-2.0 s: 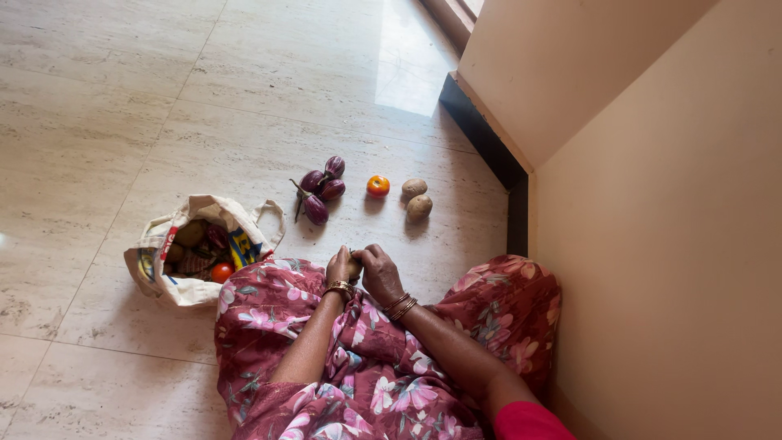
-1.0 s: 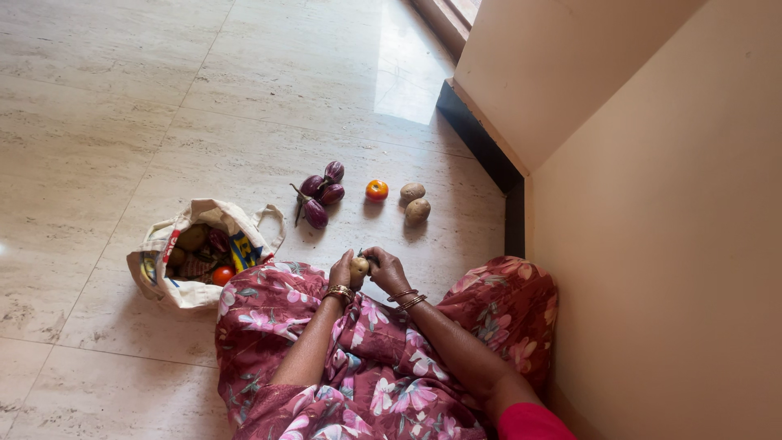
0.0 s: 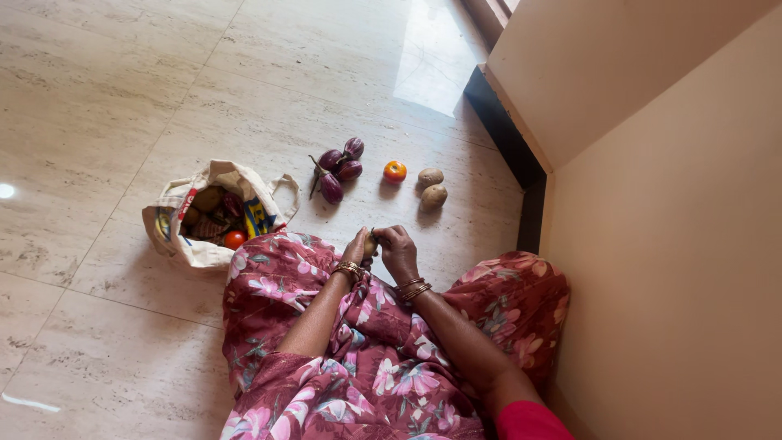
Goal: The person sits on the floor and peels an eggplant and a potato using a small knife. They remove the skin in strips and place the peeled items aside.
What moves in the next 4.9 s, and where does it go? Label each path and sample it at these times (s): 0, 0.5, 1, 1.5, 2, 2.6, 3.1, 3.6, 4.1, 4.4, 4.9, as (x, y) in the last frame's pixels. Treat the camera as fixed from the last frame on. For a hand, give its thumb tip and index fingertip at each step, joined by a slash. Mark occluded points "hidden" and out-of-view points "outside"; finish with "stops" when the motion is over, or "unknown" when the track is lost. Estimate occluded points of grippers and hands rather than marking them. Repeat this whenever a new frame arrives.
left hand: (363, 227)/(373, 243) (360, 228)/(372, 248) (353, 224)/(366, 242) (348, 224)/(365, 243) (345, 222)/(361, 239) (355, 219)/(367, 234) (364, 225)/(368, 238) (355, 223)/(366, 240) (357, 224)/(368, 240) (349, 221)/(362, 237) (352, 220)/(365, 233)
right hand: (379, 238)/(376, 232) (376, 237)/(373, 230) (372, 240)/(368, 235) (370, 244)/(367, 239) (368, 247)/(365, 244) (376, 237)/(372, 234) (377, 240)/(374, 236) (371, 245)/(365, 241) (375, 236)/(372, 232) (369, 246)/(362, 238) (370, 244)/(365, 239)

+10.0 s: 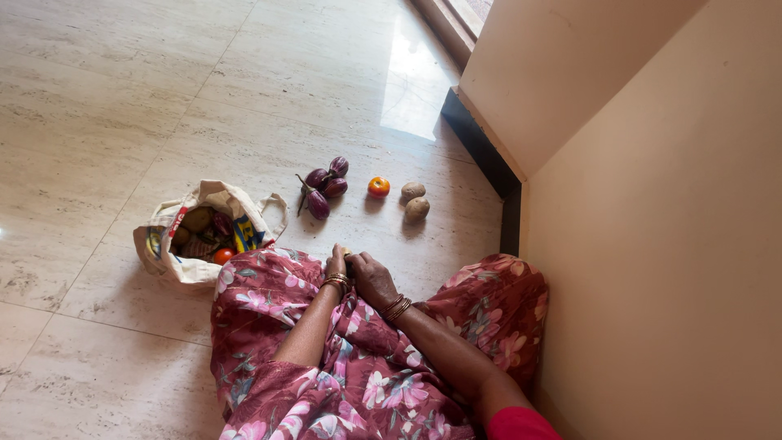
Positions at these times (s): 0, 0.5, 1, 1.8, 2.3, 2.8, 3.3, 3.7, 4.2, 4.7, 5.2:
left hand: (335, 238)/(353, 252) (350, 240)/(361, 255) (355, 240)/(364, 258) (350, 238)/(361, 253) (354, 239)/(363, 257) (351, 238)/(362, 256) (342, 233)/(352, 251) (340, 237)/(356, 256) (344, 236)/(352, 255) stops
right hand: (351, 269)/(349, 260) (364, 257)/(361, 250) (370, 253)/(367, 247) (365, 256)/(363, 250) (369, 254)/(367, 248) (367, 257)/(365, 250) (359, 262)/(356, 256) (361, 261)/(358, 256) (365, 259)/(362, 252) stops

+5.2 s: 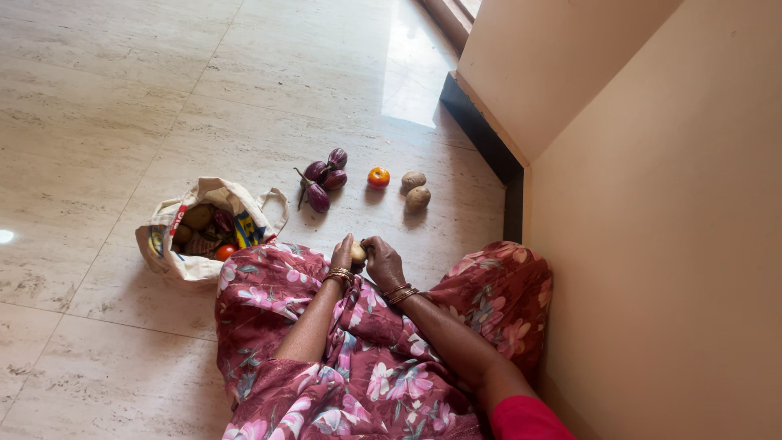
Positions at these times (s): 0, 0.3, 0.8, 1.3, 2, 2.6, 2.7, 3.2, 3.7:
right hand: (368, 248)/(365, 242) (357, 258)/(354, 250) (358, 258)/(356, 249) (364, 254)/(360, 246) (357, 261)/(355, 250) (358, 256)/(357, 247) (365, 248)/(362, 242) (357, 253)/(355, 246) (350, 256)/(351, 246)

